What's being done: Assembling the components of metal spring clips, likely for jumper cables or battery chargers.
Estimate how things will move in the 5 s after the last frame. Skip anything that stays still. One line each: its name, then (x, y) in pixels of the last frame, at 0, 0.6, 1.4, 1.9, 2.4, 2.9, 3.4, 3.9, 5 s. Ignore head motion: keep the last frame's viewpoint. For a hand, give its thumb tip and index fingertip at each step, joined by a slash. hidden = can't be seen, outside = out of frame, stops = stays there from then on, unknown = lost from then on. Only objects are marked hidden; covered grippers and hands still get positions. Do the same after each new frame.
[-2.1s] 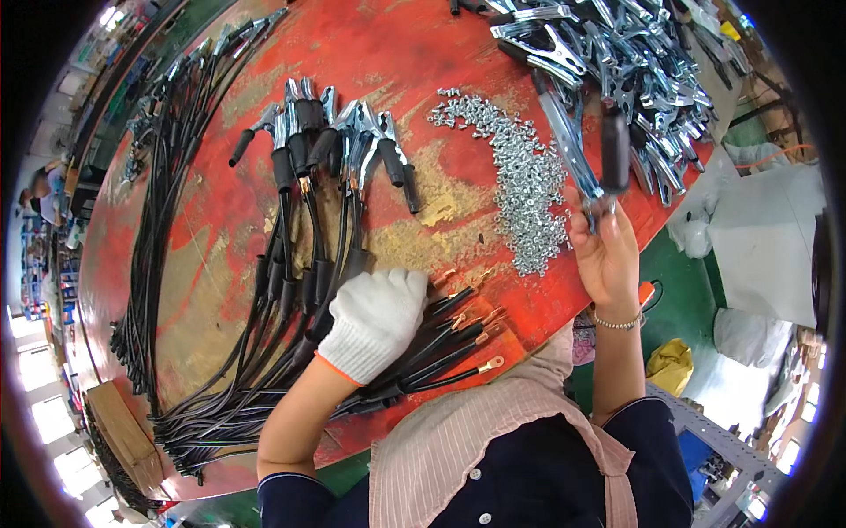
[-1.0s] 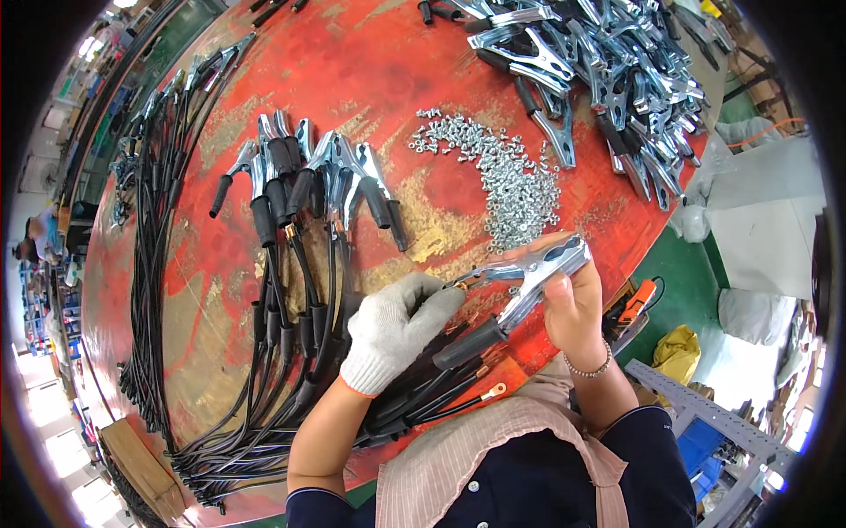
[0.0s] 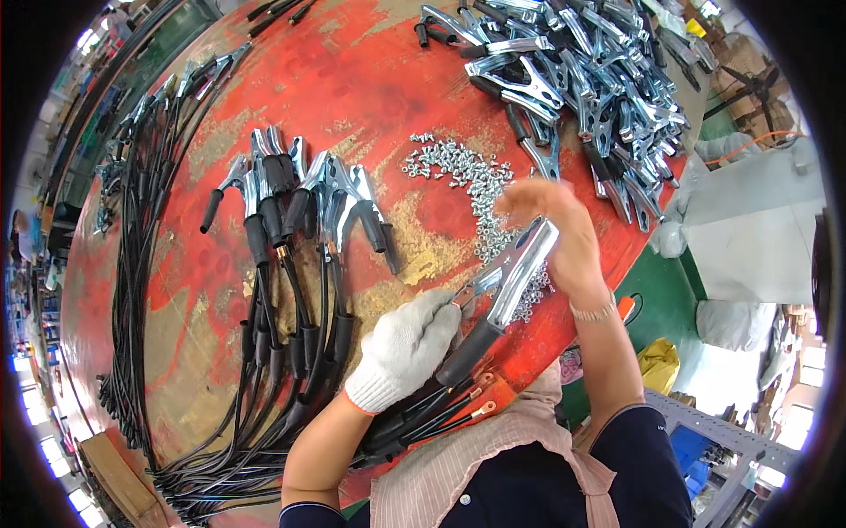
metal spring clamp with black grip: (509, 284) (513, 283) (541, 309) (409, 240) (467, 250) (484, 255) (479, 254) (482, 252) (373, 210)
black cable with copper lug: (452, 302) (451, 301) hidden hidden (435, 291) (433, 295) (430, 298) (435, 294) (354, 277)
left hand: (452, 312)/(454, 302) (446, 312)/(449, 297) (453, 327)/(462, 291) (408, 277)/(424, 262) (432, 296)/(438, 268) (436, 307)/(442, 271) (434, 304)/(443, 269) (438, 308)/(443, 277) (368, 278)/(341, 234)
right hand: (559, 190)/(511, 198) (452, 211)/(454, 204) (505, 316)/(483, 307) (490, 291)/(491, 282) (487, 288)/(490, 276) (452, 290)/(451, 277) (448, 295)/(452, 276) (458, 304)/(452, 285) (530, 196)/(541, 164)

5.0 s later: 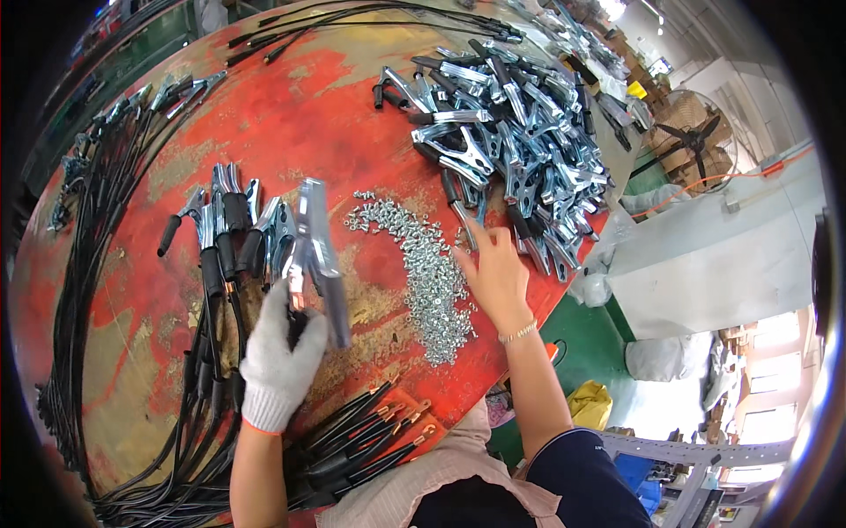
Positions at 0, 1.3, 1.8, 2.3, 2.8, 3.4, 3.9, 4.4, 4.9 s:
metal spring clamp with black grip: (317, 257) (268, 221) stops
metal spring clamp with black grip: (464, 218) (469, 314) (444, 348) (438, 355) (437, 351) (404, 327) (436, 351) (443, 356) (391, 313)
black cable with copper lug: (296, 317) (264, 304) stops
black cable with copper lug: hidden (327, 339) (360, 371) (368, 368) (375, 361) (370, 343) (381, 360) (385, 361) (355, 337)
left hand: (309, 319)/(287, 277) (326, 350)/(319, 338) (377, 382)/(366, 377) (376, 376)/(364, 375) (375, 368)/(375, 355) (365, 353)/(368, 344) (373, 370)/(378, 355) (384, 371)/(384, 355) (359, 345)/(357, 321)
right hand: (456, 252)/(468, 224) (505, 326)/(476, 293) (475, 339)/(451, 313) (465, 360)/(447, 323) (449, 354)/(439, 319) (467, 225)/(470, 222) (399, 342)/(398, 338) (411, 332)/(402, 349) (470, 241)/(468, 236)

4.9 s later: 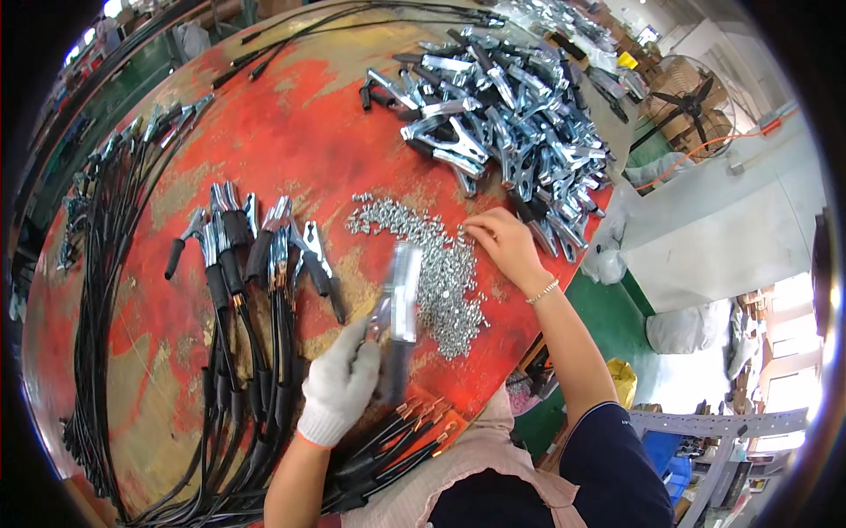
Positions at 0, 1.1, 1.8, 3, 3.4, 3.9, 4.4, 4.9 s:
metal spring clamp with black grip: (399, 310) (369, 295) (369, 298) (372, 299) (396, 301) (403, 298) stops
left hand: (371, 346)/(368, 321) (354, 333)/(362, 319) (357, 336)/(365, 321) (358, 339)/(365, 321) (367, 342)/(366, 318) stops
right hand: (473, 231)/(471, 225) (370, 336)/(374, 315) (375, 340)/(379, 317) (382, 336)/(381, 317) (375, 334)/(375, 322) (384, 330)/(379, 318) (382, 342)/(375, 326) (397, 345)/(381, 328)

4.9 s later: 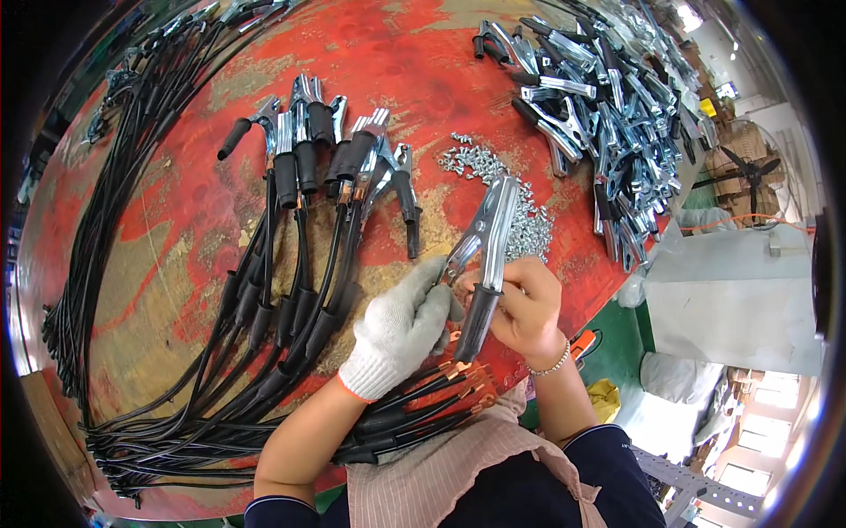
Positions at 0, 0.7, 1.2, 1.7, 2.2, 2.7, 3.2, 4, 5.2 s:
metal spring clamp with black grip: (488, 253) (482, 258) (487, 259) (490, 263) (390, 182) (399, 169) stops
metal spring clamp with black grip: (556, 84) (556, 84) (556, 84) (556, 84) (556, 84) (556, 84) (572, 74) (582, 285) (530, 323)
black cable with copper lug: (439, 282) (440, 282) (441, 284) (443, 289) (352, 217) (349, 252) stops
black cable with copper lug: hidden hidden hidden hidden hidden hidden hidden (410, 342) (448, 324)
left hand: (441, 290)/(440, 261) (436, 292)/(441, 261) (438, 293)/(442, 262) (439, 296)/(440, 264) (357, 225)/(354, 196) (345, 272)/(323, 248) (300, 368)/(284, 352) (404, 346)/(399, 335) (459, 334)/(441, 341)
right hand: (469, 298)/(465, 274) (449, 289)/(457, 274) (460, 298)/(463, 277) (463, 309)/(469, 295) (509, 288)/(518, 286) (628, 142)/(638, 119) (582, 92)/(585, 80) (601, 297)/(591, 278) (565, 325)/(550, 290)

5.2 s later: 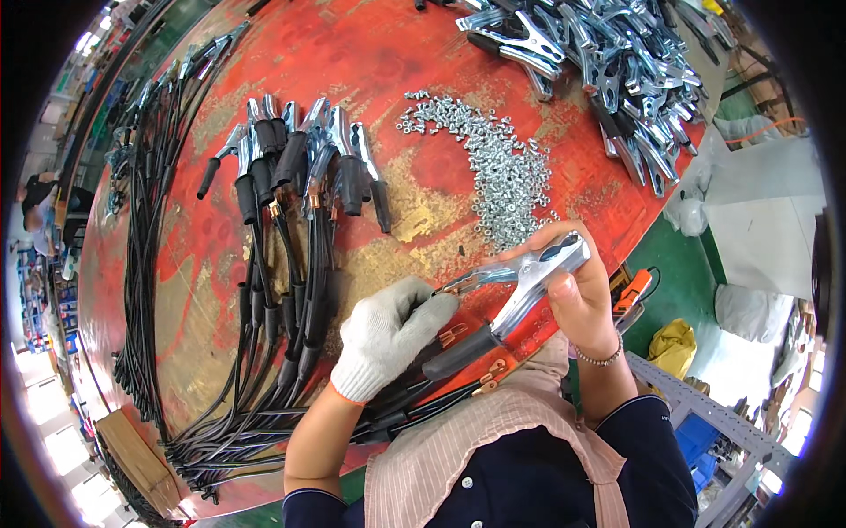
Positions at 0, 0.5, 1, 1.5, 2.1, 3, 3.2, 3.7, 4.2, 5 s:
metal spring clamp with black grip: (522, 280) (500, 258) (465, 230) (508, 258) (517, 266) (473, 214) (451, 206) (465, 205) (448, 199) (454, 201)
black cable with copper lug: (435, 293) (443, 269) (429, 254) (443, 274) (447, 278) (420, 257) (418, 253) (424, 255) (413, 251) (414, 250)
left hand: (444, 302)/(434, 311) (434, 284)/(441, 271) (422, 260)/(437, 254) (441, 286)/(447, 270) (446, 290)/(451, 273) (427, 267)/(424, 230) (422, 260)/(422, 232) (428, 266)/(430, 233) (420, 257)/(419, 227) (419, 260)/(418, 228)
right hand: (549, 279)/(532, 237) (562, 209)/(540, 186) (536, 143)/(537, 139) (468, 240)/(466, 232) (485, 258)/(475, 246) (445, 161)/(441, 156) (415, 131)/(415, 123) (413, 129)/(416, 120) (449, 237)/(445, 223) (428, 251)/(427, 233)

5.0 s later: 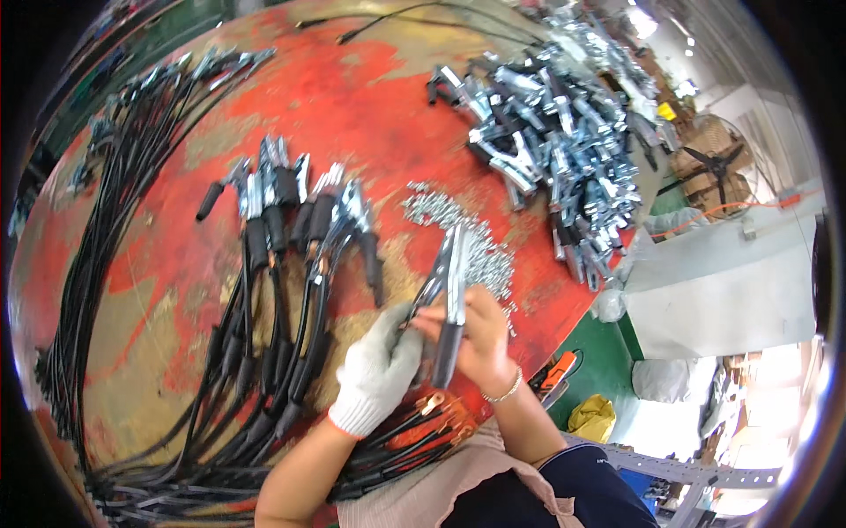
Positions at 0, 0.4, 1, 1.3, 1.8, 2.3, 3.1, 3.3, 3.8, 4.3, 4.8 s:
metal spring clamp with black grip: (449, 288) (442, 290) (456, 288) (454, 287) (276, 204) (276, 212) stops
metal spring clamp with black grip: (508, 161) (508, 161) (508, 161) (508, 161) (504, 158) (496, 156) (502, 327) (516, 320) (500, 346) (488, 364) (482, 367)
black cable with copper lug: (404, 325) (402, 326) (407, 325) (405, 326) (334, 320) (256, 310) stops
black cable with copper lug: hidden hidden hidden hidden hidden (402, 413) (386, 343) (399, 348) (422, 369) stops
left hand: (408, 333)/(407, 306) (404, 333)/(400, 308) (411, 334)/(408, 308) (410, 335)/(409, 308) (284, 278)/(267, 249) (394, 419)/(390, 409) (390, 357)/(388, 352) (403, 356)/(397, 350) (427, 376)/(411, 374) (427, 373)/(414, 383) (426, 376)/(416, 382)
right hand: (416, 326)/(424, 311) (417, 326)/(421, 311) (431, 338)/(427, 315) (435, 338)/(433, 320) (518, 180)/(516, 173) (511, 159)/(518, 148) (543, 337)/(515, 295) (565, 317)/(531, 287) (562, 297)/(548, 290) (539, 311)/(524, 288) (536, 319)/(524, 293)

